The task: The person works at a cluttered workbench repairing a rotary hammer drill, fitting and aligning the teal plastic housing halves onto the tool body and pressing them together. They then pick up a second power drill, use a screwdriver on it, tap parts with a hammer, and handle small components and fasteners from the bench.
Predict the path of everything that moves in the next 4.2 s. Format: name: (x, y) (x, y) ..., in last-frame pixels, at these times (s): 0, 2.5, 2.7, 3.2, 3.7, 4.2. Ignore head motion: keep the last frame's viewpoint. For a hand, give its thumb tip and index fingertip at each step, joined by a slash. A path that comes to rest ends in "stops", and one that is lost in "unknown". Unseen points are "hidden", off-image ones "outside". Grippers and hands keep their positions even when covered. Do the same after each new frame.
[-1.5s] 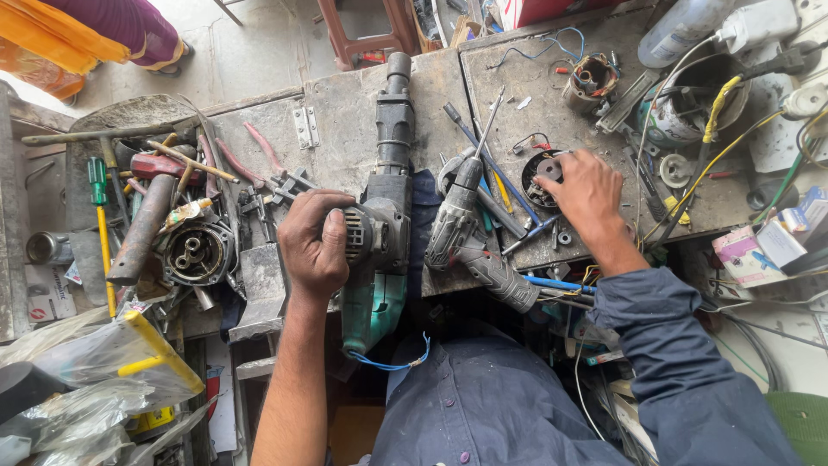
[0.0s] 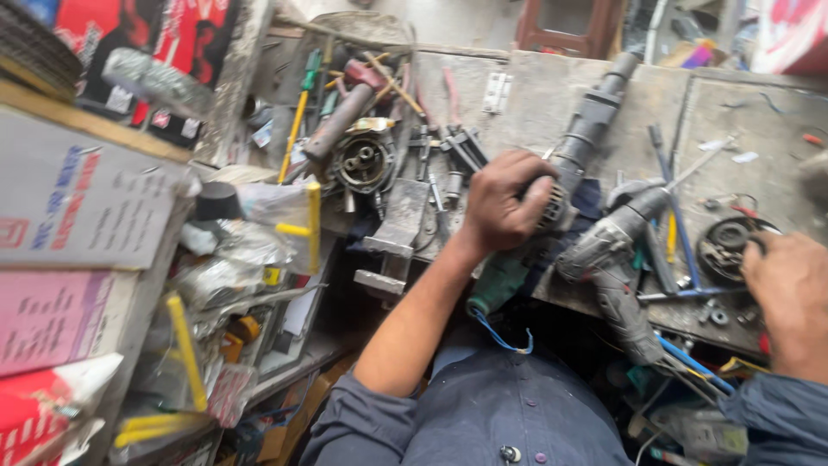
grey and teal rotary hammer drill: (550, 207) (530, 199) (539, 209) (549, 214) (555, 219) (555, 221)
small steel gear on a shaft: hidden hidden hidden (789, 254) (798, 295) (798, 295)
left hand: (545, 180)/(550, 176) (580, 187)/(573, 183) (567, 187)/(565, 181) (557, 182)/(561, 178) (554, 184)/(561, 179) (547, 181)/(554, 175)
right hand: (742, 251)/(750, 250) (789, 240)/(792, 238) (818, 240)/(818, 237) (793, 251)/(796, 243) (702, 281)/(736, 276) (715, 275)/(742, 280)

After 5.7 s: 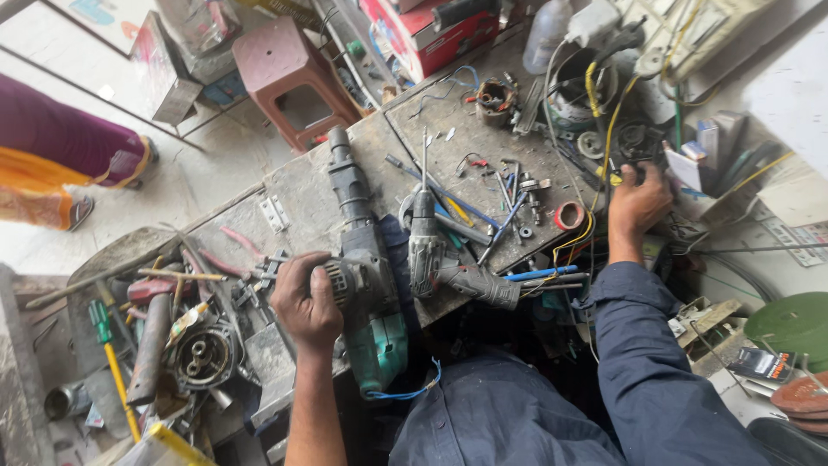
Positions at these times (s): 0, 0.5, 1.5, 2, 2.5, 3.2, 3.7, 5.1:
grey and teal rotary hammer drill: (365, 272) (355, 272) (351, 272) (344, 274) (352, 266) stops
red-headed hammer: (153, 330) (153, 330) (153, 330) (153, 330) (139, 309) (119, 331) (134, 335) (113, 359)
round metal gear housing: (204, 355) (204, 355) (204, 355) (204, 355) (204, 355) (204, 355) (204, 355) (169, 358)
left hand: (318, 270)/(325, 255) (324, 264)/(329, 255) (345, 246)/(340, 229) (200, 314)/(177, 307) (161, 301)/(138, 287) (157, 339)/(121, 324) (167, 348)/(128, 340) (223, 350)/(193, 284)
right hand: (624, 169)/(640, 167) (602, 196)/(611, 186) (373, 315)/(379, 254) (363, 291)/(354, 266) (368, 286)/(362, 260) stops

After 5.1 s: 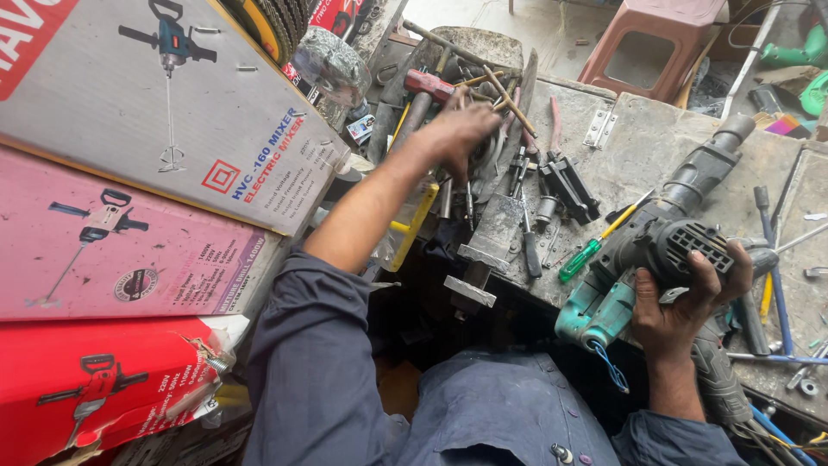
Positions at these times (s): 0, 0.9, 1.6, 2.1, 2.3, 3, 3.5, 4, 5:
grey and teal rotary hammer drill: (657, 246) (658, 248) (673, 250) (676, 252) (677, 252) (682, 250) (677, 260) (682, 267) (690, 271)
round metal gear housing: (450, 153) (426, 145) (433, 132) stops
left hand: (461, 183)/(497, 119) (446, 166)/(473, 88) (696, 309)/(730, 211) (693, 292)/(707, 221) (694, 290)/(706, 219) (703, 292)/(710, 226) (705, 298)/(712, 232) (710, 300)/(714, 230) (720, 303)/(727, 239)
right hand: (642, 269)/(691, 258) (645, 272)/(694, 261) (635, 278)/(720, 265) (651, 311)/(734, 284) (688, 341)/(760, 322) (687, 402)/(714, 395) (633, 456)/(653, 454) (611, 450)/(630, 446) (608, 462)/(624, 458)

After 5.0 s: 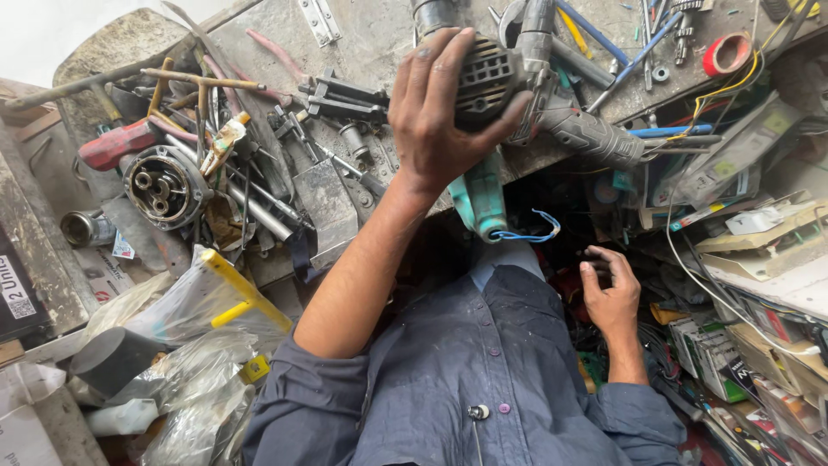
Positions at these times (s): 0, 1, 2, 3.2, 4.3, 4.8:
left hand: (522, 90)/(467, 29) (507, 79)/(454, 30) (503, 86)/(446, 46) (498, 73)/(441, 34) (495, 60)/outside (529, 53)/(484, 32)
right hand: (585, 264)/(592, 248) (627, 255)/(631, 240) (608, 259)/(608, 244) (621, 263)/(622, 248) (606, 261)/(608, 247) (563, 230)/(569, 206)

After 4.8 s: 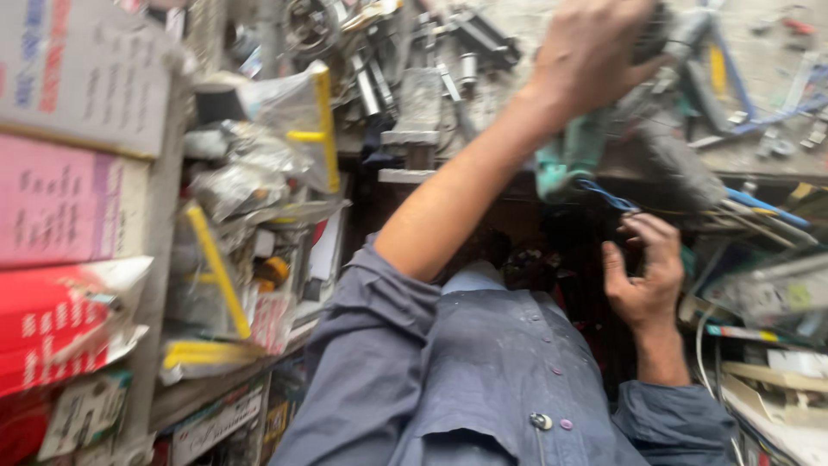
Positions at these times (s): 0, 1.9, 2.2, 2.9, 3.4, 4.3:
grey and teal rotary hammer drill: (602, 84) (573, 106) (576, 104) (591, 101) (590, 54) (588, 49)
right hand: (608, 243)/(627, 220) (547, 196)/(563, 183) (552, 194)/(567, 183) (557, 197)/(575, 186) (547, 200)/(580, 178) (533, 174)/(554, 165)

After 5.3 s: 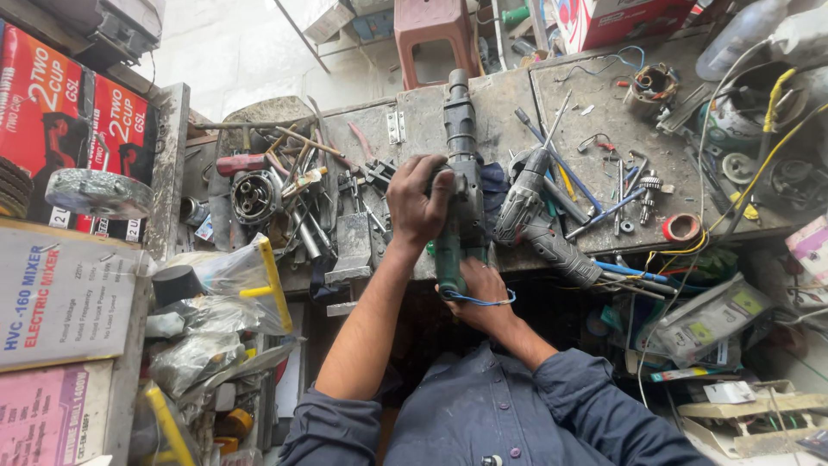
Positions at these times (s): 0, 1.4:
left hand: (450, 169)/(443, 158) (509, 172)/(486, 168)
right hand: (441, 291)/(453, 275) (469, 286)/(475, 274)

